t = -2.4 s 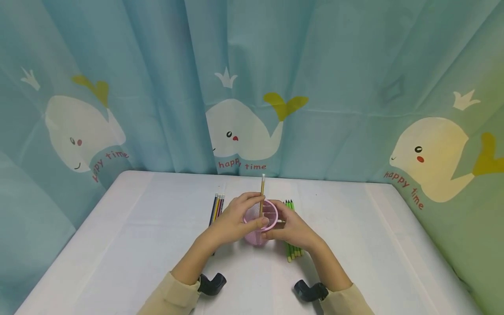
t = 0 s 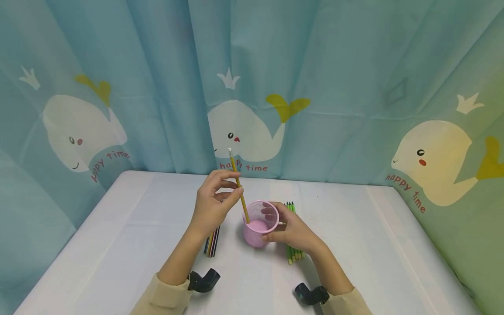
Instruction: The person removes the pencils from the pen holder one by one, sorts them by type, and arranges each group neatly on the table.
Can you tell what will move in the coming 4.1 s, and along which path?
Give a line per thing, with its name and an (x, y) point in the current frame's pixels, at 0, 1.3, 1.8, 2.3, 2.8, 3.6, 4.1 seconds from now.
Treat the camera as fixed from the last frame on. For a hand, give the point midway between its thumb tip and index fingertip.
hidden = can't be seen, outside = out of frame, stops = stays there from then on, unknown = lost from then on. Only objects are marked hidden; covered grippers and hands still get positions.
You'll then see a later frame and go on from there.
yellow pencil with white eraser: (239, 186) (222, 184) (211, 191) (205, 197) (203, 208) (204, 219) (204, 221)
left hand: (241, 183) (218, 171) (209, 175) (205, 182) (204, 190) (209, 205) (209, 208)

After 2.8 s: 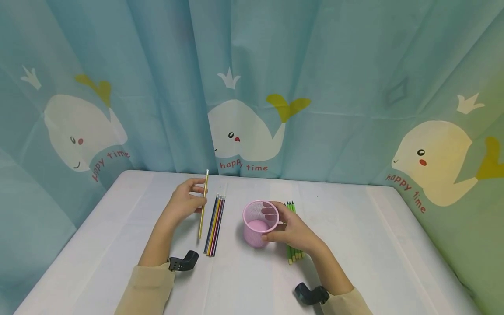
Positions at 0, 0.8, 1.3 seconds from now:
yellow pencil with white eraser: (203, 207) (204, 219) (205, 221)
left hand: (204, 190) (209, 204) (209, 207)

